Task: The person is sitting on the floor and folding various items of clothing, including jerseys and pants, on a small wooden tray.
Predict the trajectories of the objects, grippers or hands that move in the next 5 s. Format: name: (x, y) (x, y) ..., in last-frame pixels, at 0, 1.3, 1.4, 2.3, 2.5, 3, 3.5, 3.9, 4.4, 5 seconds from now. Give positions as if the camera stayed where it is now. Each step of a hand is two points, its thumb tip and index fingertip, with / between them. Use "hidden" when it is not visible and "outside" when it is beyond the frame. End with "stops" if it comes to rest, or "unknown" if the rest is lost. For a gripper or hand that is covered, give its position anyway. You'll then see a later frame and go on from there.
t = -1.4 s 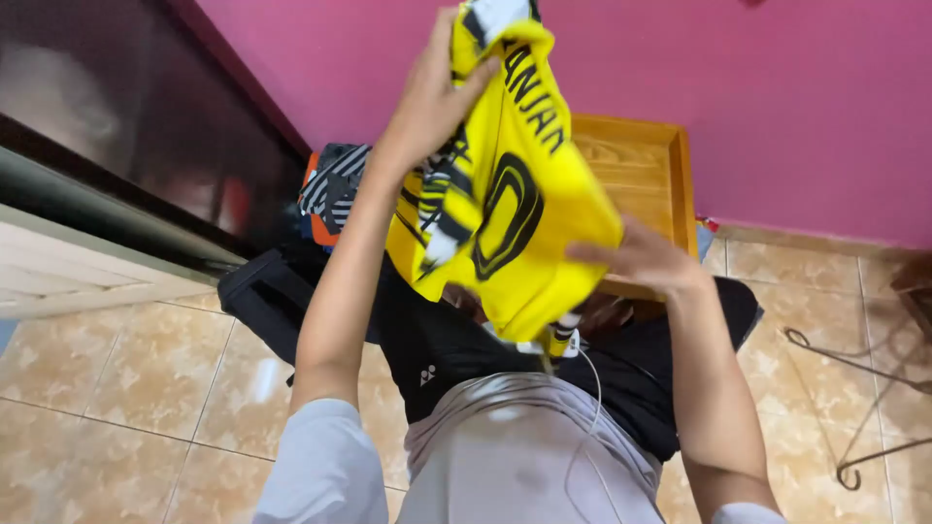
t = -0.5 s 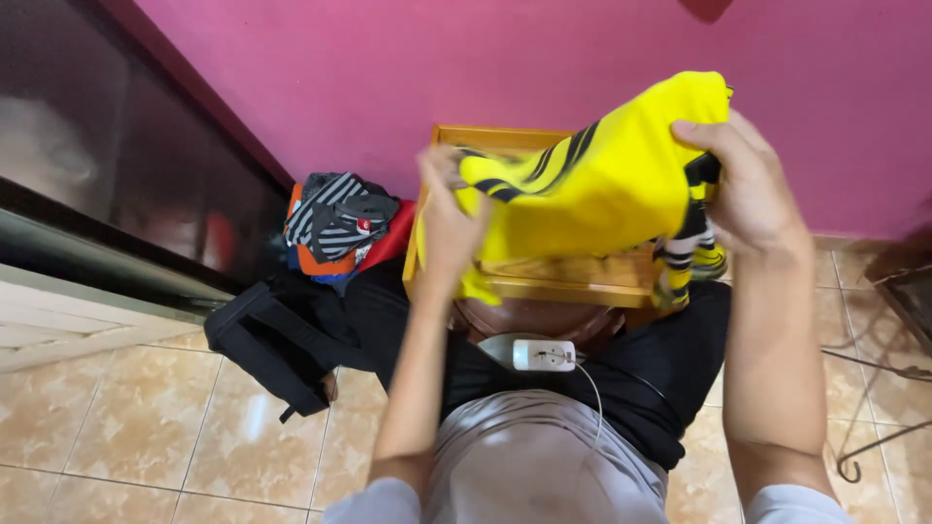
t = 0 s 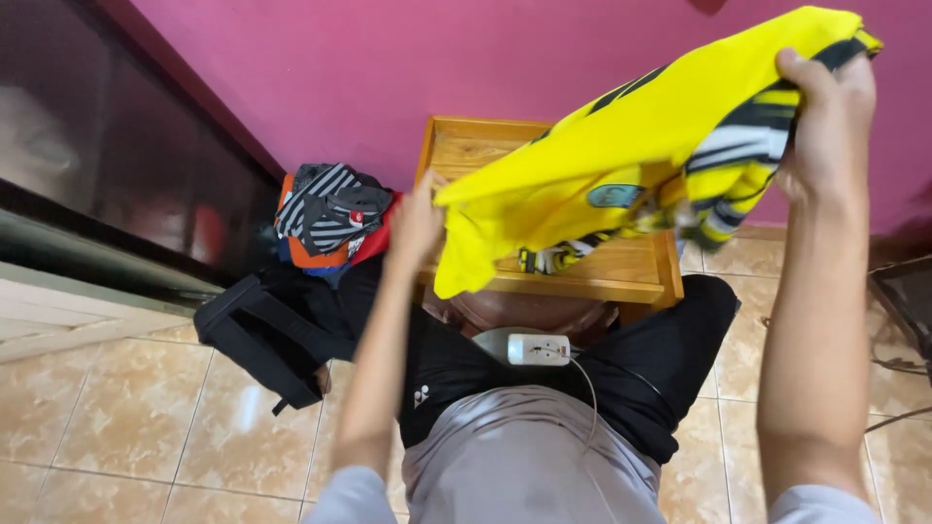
yellow jersey with black and white sleeves: (648, 160) (541, 235) (540, 234) (535, 204) (542, 204) (541, 202) (546, 207) (544, 242) (549, 241) (543, 249)
left hand: (435, 205)/(445, 191) (356, 326)/(370, 310) (352, 304)/(366, 290) (386, 222)/(384, 233) (382, 230)/(376, 223) (399, 171)/(390, 161) (414, 135)/(418, 130) (388, 239)/(391, 232) (391, 238)/(394, 238) (410, 200)/(418, 214)
right hand: (784, 58)/(803, 43) (740, 342)/(736, 340) (753, 322)/(750, 323) (690, 220)/(696, 229) (690, 233)/(697, 248) (695, 180)/(697, 179) (670, 126)/(674, 116) (674, 230)/(679, 229) (694, 203)/(679, 182) (576, 229)/(586, 220)

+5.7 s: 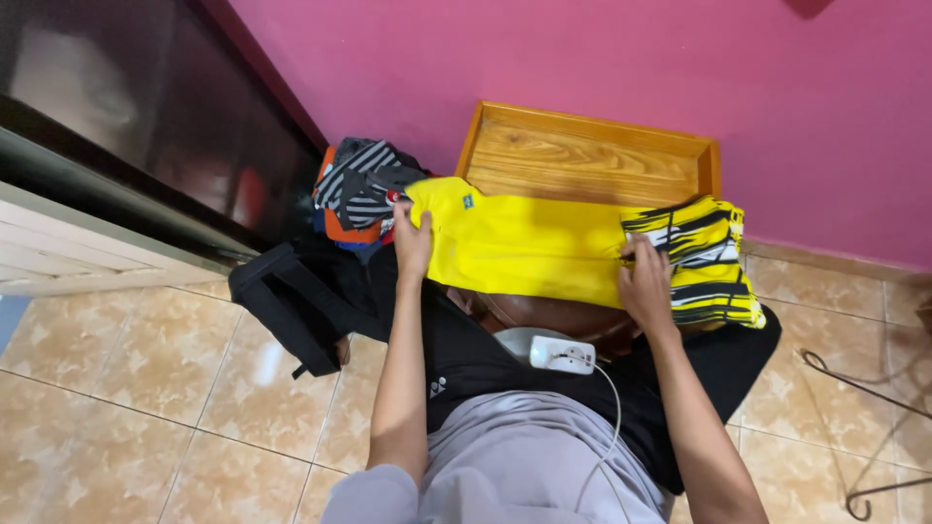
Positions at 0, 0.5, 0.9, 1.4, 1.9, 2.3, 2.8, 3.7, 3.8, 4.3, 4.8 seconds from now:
yellow jersey with black and white sleeves: (575, 250) (616, 256) (618, 256) (657, 255) (622, 263) (544, 254) (594, 253) (595, 244) (595, 233) (411, 148) (382, 172)
left hand: (425, 211)/(415, 205) (492, 255)/(470, 240) (493, 271)/(478, 280) (595, 278)/(590, 273) (540, 261)/(533, 258) (489, 239)/(479, 222) (597, 317)/(612, 280) (588, 283)/(587, 256) (581, 268)/(570, 232) (370, 163)/(376, 153) (430, 206)/(430, 203)
right hand: (624, 268)/(624, 257) (535, 245)/(556, 214) (552, 261)/(571, 229) (610, 276)/(605, 272) (573, 269)/(557, 269) (630, 283)/(653, 283) (625, 271)/(647, 268) (609, 248)/(629, 226) (603, 237)/(620, 199) (674, 217)/(676, 205) (820, 280)/(833, 266)

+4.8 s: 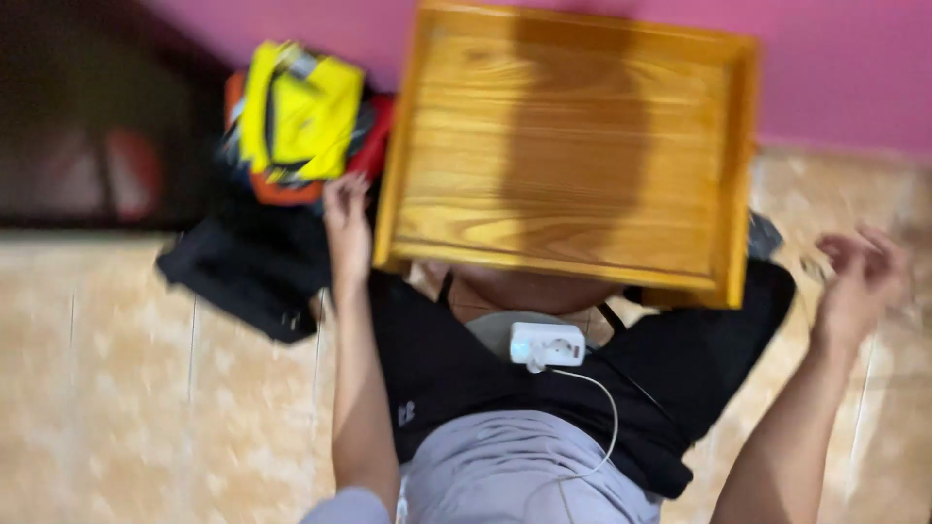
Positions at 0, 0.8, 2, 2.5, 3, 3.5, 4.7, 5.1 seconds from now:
grey sleeveless jersey with navy trim: (733, 183) (733, 183) (756, 212) (876, 197) (588, 250) (479, 289) (519, 278) (578, 289)
left hand: (354, 188)/(354, 180) (372, 198)/(357, 197) (383, 193)/(353, 192) (391, 198)/(375, 192) (541, 274)/(495, 215) (485, 315)/(443, 242) (438, 265)/(446, 233) (515, 322)/(476, 274)
right hand: (848, 246)/(870, 231) (684, 254)/(683, 246) (789, 217)/(785, 209) (892, 183)/outside (759, 254)/(716, 259) (507, 324)/(513, 273) (610, 261)/(585, 267) (710, 229)/(674, 228)

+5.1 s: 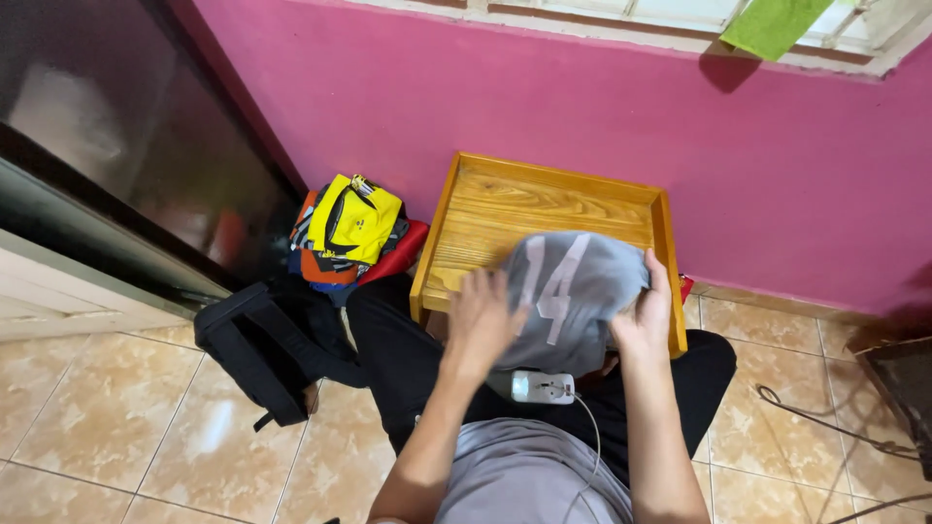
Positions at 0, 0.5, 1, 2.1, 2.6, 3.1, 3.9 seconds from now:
grey sleeveless jersey with navy trim: (571, 295) (612, 258) (571, 303) (583, 277) (579, 283) (584, 264) (568, 215)
left hand: (528, 311)/(502, 280) (503, 259)/(508, 232) (529, 284)/(519, 278) (516, 275)/(509, 264) (531, 293)/(537, 281) (432, 197)/(440, 187) (399, 113)/(412, 106)
right hand: (648, 248)/(628, 251) (781, 224)/(803, 223) (736, 247)/(745, 241) (737, 237)/(748, 210) (739, 245)/(741, 236) (769, 229)/(782, 240) (762, 180)/(783, 179)

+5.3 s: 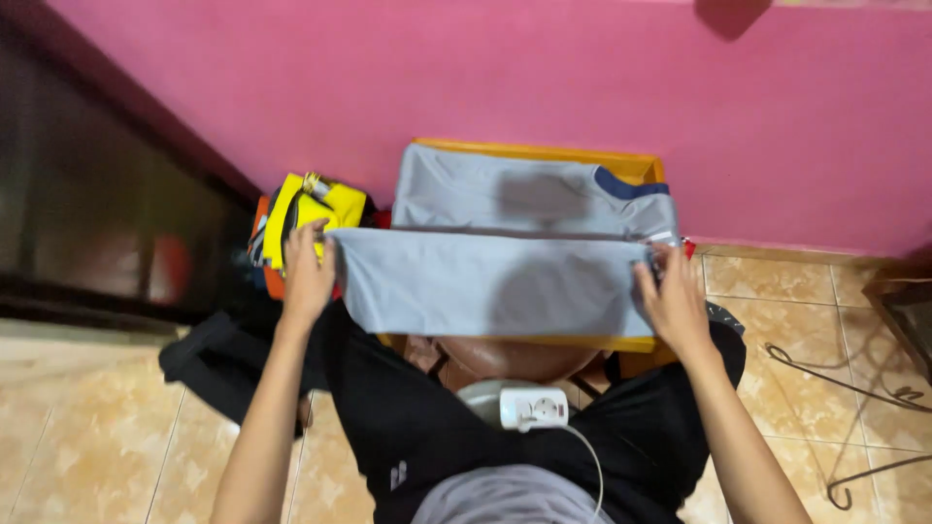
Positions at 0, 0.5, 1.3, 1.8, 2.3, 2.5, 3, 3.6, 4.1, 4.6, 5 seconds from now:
grey sleeveless jersey with navy trim: (513, 247) (528, 249) (523, 255) (528, 254) (525, 252) (525, 252) (527, 262) (515, 261) (527, 283) stops
left hand: (330, 241)/(325, 222) (375, 281)/(379, 287) (360, 295)/(362, 295) (368, 294)/(372, 290) (390, 194)/(399, 185) (395, 192)/(399, 174) (400, 177)/(402, 167) (369, 219)/(364, 214) (376, 282)/(380, 269) (364, 296)/(369, 295) (378, 287)/(395, 296)
right hand: (637, 267)/(654, 250) (691, 317)/(694, 303) (704, 338)/(703, 315) (763, 302)/(748, 295) (685, 238)/(682, 227) (619, 207)/(613, 199) (576, 204)/(578, 187) (610, 226)/(613, 210) (649, 237)/(653, 234) (710, 210)/(695, 209) (715, 249)/(716, 247)

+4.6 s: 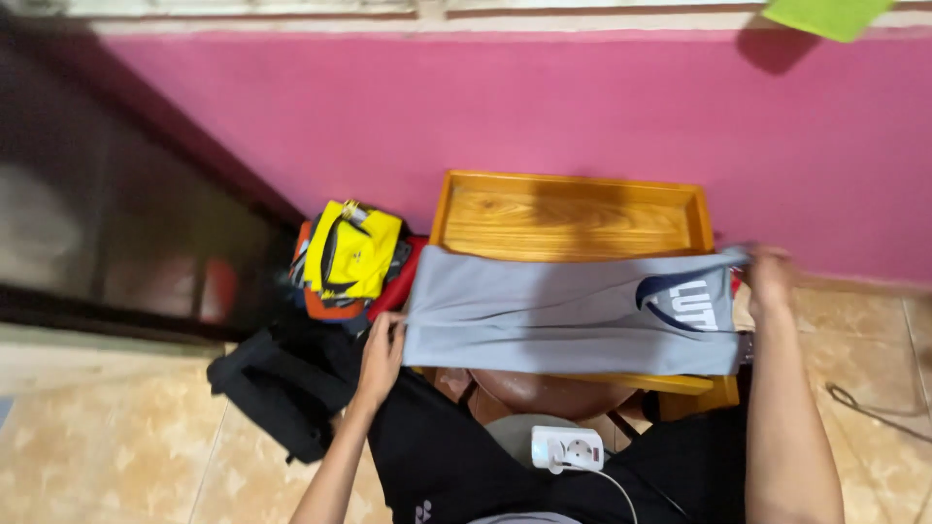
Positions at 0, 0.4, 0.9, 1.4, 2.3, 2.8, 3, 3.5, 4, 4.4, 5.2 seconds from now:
grey sleeveless jersey with navy trim: (571, 313) (567, 313) (567, 303) (564, 322) (580, 329) (598, 340) (632, 341) (642, 335) (561, 325) (568, 295) (519, 258)
left hand: (401, 326)/(405, 324) (414, 315)/(431, 323) (422, 304)/(422, 305) (437, 290)/(421, 259) (464, 354)/(450, 361) (486, 360)/(474, 338) (581, 395)/(570, 374) (559, 368)/(546, 375) (437, 332)/(435, 332) (647, 347)/(623, 346) (540, 339)/(489, 297)
right hand: (761, 243)/(744, 241) (767, 284)/(769, 281) (593, 297)/(603, 273) (485, 333)/(468, 304) (523, 397)/(520, 347) (523, 401)/(517, 371) (522, 396)/(532, 359) (563, 376)/(546, 370) (617, 363)/(608, 362) (644, 343)/(656, 333) (494, 298)/(511, 259)

